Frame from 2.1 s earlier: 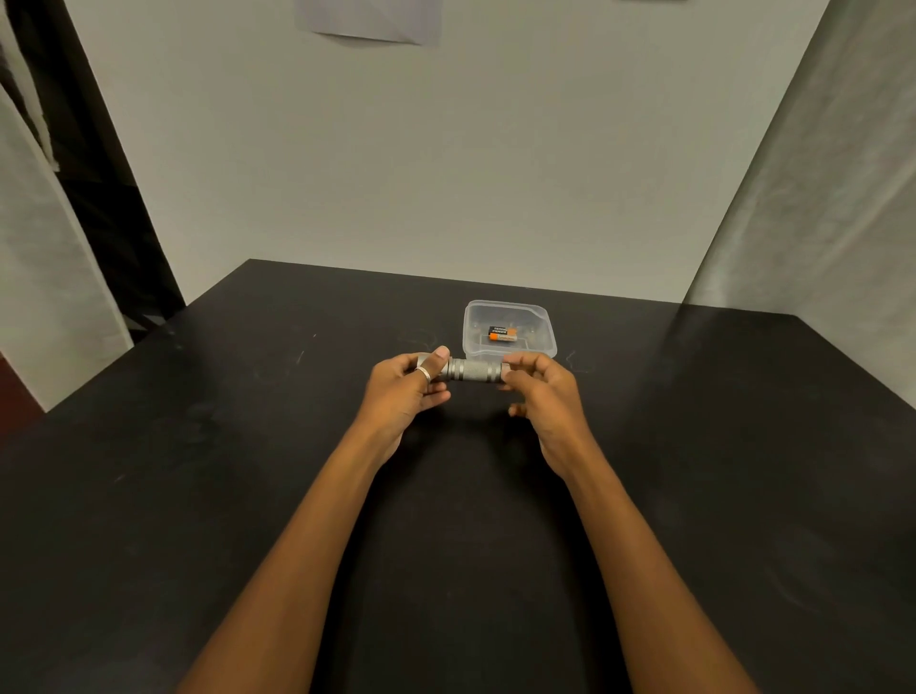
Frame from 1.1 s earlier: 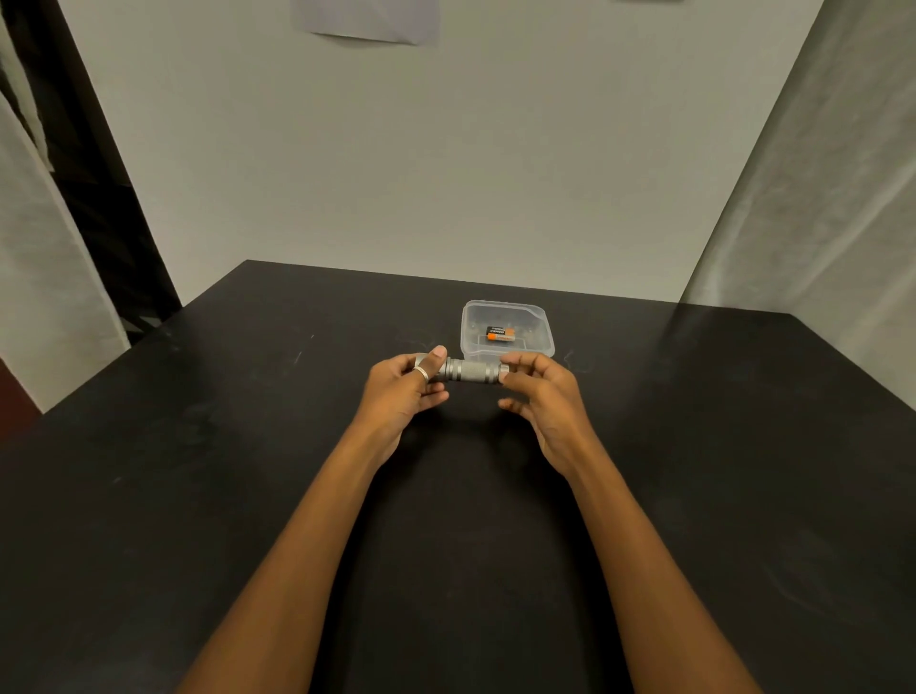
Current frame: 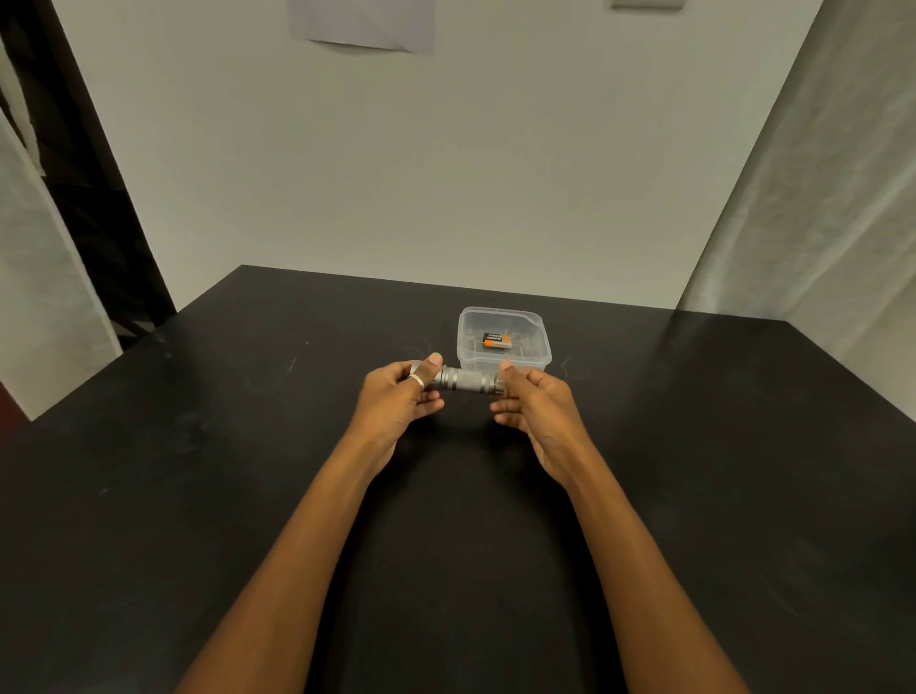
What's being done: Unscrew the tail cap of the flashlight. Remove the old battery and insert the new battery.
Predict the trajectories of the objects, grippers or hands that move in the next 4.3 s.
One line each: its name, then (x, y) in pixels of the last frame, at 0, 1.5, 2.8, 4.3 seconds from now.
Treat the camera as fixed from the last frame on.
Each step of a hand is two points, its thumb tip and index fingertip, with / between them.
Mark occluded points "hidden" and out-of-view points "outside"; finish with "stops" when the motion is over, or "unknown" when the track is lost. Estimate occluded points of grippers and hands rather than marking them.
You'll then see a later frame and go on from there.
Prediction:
silver flashlight body: (454, 378) (451, 375) (444, 360) (405, 354)
silver flashlight tail cap: (501, 385) (508, 382) hidden (533, 414)
left hand: (435, 355)/(440, 366) (433, 354)/(438, 365) (430, 342)/(425, 338) (420, 364)/(399, 357)
right hand: (501, 367)/(493, 377) (503, 393)/(505, 371) (484, 370)/(478, 364) (548, 354)/(547, 344)

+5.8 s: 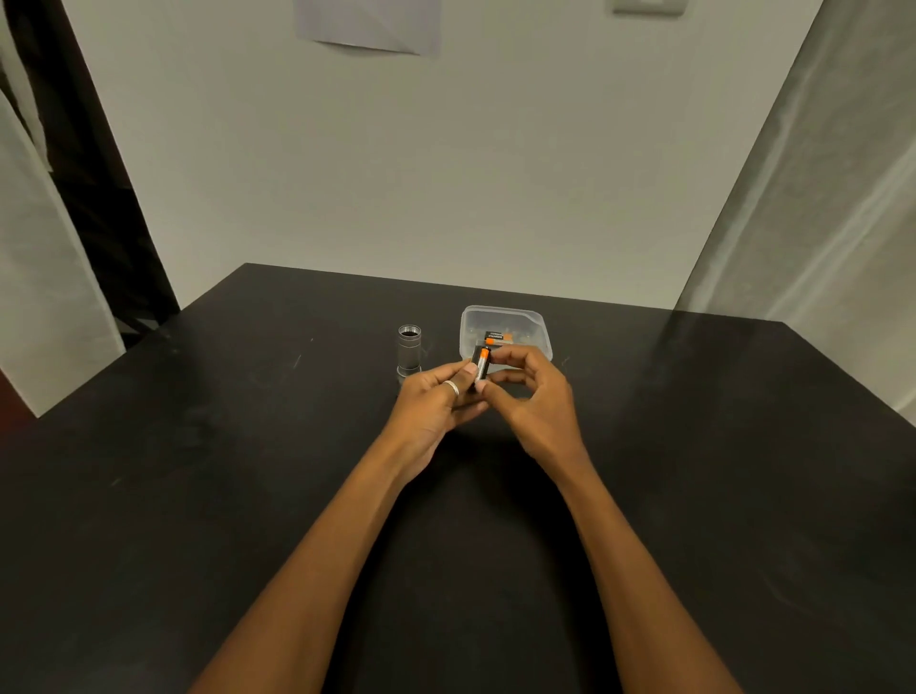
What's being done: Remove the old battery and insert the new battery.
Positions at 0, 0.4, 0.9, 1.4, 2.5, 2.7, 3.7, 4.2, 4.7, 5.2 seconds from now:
black battery holder: (479, 366) (477, 370) (475, 369) (480, 376) (474, 376) stops
orange and silver battery: (484, 363) (480, 372) (482, 372) (548, 361) hidden hidden hidden hidden hidden (545, 412)
orange and black battery: hidden hidden hidden hidden (479, 376) (480, 376) (479, 382) (472, 386) (505, 352) (527, 378)
left hand: (474, 369)/(489, 364) (474, 371)/(485, 362) (470, 375)/(481, 370) (475, 376)/(478, 371) (462, 377)/(487, 376) (464, 375)/(489, 373) (472, 372)/(489, 393) (467, 377)/(490, 391) (463, 369)/(483, 386) (466, 371)/(483, 388)
right hand: (479, 383)/(492, 352) (467, 396)/(485, 353) (470, 391)/(492, 362) (554, 355)/(562, 348) (475, 396)/(489, 360) (472, 395)/(485, 360) (478, 400)/(492, 360) (476, 399)/(471, 366) (515, 350)/(507, 338) (571, 370)/(570, 388)

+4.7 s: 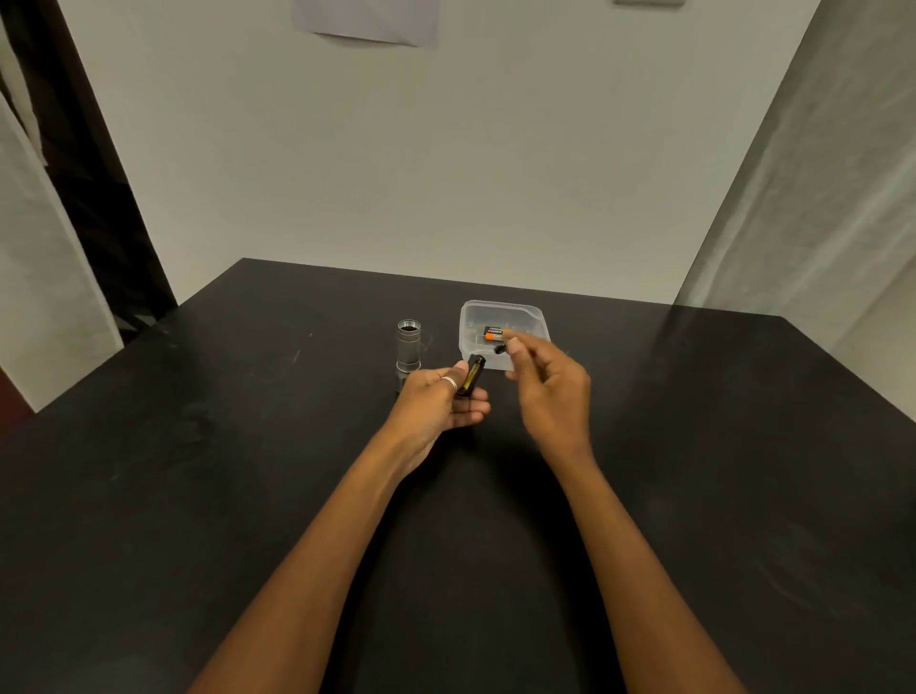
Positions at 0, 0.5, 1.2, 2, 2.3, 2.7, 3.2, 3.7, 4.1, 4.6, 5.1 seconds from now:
orange and black battery: (505, 346) (527, 373) (553, 406) hidden hidden hidden hidden hidden hidden hidden hidden
yellow and silver battery: (472, 376) (474, 377) (476, 377) (481, 374) (476, 372) (477, 376) (477, 374) (475, 379) (475, 380) (467, 380) (545, 345)
right hand: (515, 345)/(507, 332) (571, 365)/(569, 382) (565, 375)/(569, 413) (469, 395)/(483, 354) (461, 397)/(484, 358) (462, 399)/(487, 365) (479, 390)/(484, 363) (476, 395)/(483, 366) (476, 396)/(475, 368) (474, 389)/(465, 362) (559, 338)/(547, 331)

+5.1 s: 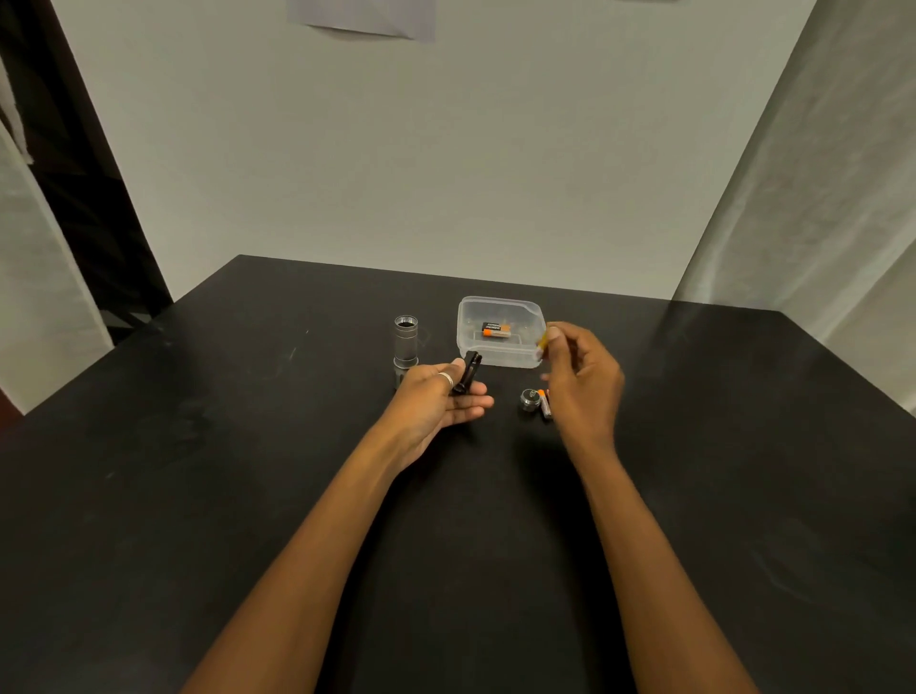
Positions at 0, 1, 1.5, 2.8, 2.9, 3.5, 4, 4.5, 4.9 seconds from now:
yellow and silver battery: (544, 341) (562, 404) stops
orange and silver battery: (495, 333) (495, 333) (495, 333) (484, 298) (483, 320) (463, 361) (471, 363) (465, 359) (465, 360)
right hand: (558, 334)/(546, 327) (575, 362)/(579, 406) (517, 317)/(506, 312) (485, 296)/(490, 284) (485, 316)/(492, 306) (464, 375)/(463, 361) (462, 378)/(486, 330) (458, 390)/(473, 337) (466, 386)/(474, 333)

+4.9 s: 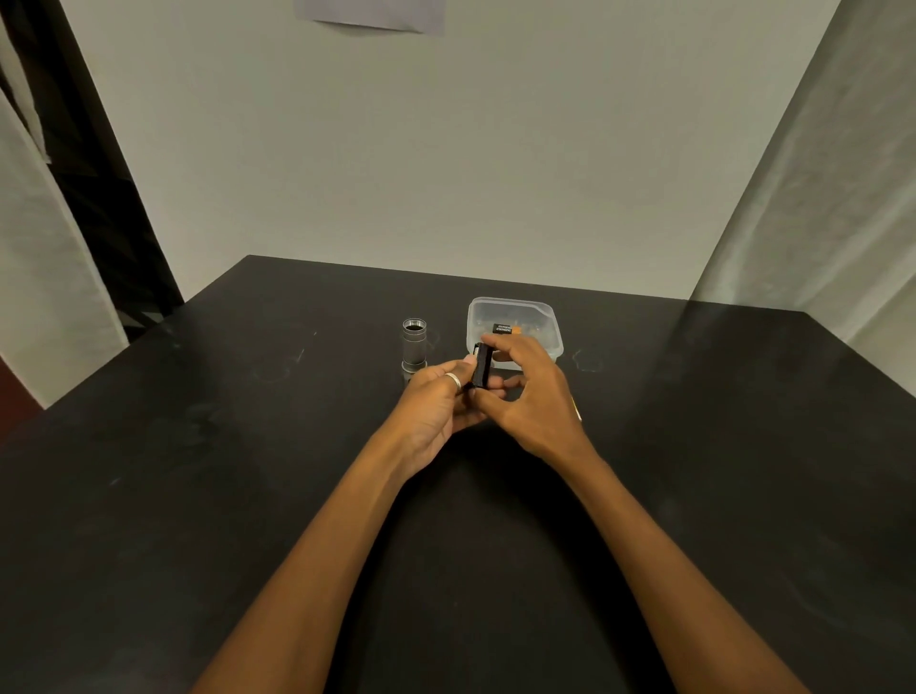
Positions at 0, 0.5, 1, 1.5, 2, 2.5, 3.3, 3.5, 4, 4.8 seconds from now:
black and copper battery: (505, 331) (505, 331) (501, 334) (497, 337) (503, 329) (483, 363) (475, 367) (475, 369) (476, 369) (478, 360)
right hand: (475, 391)/(484, 336) (521, 326)/(520, 311) (507, 327)/(500, 328) (505, 329)/(500, 327) (512, 311)/(504, 300) (503, 359)/(488, 346) (467, 390)/(479, 328) (470, 395)/(489, 327) (467, 386)/(486, 318) (473, 390)/(482, 340)

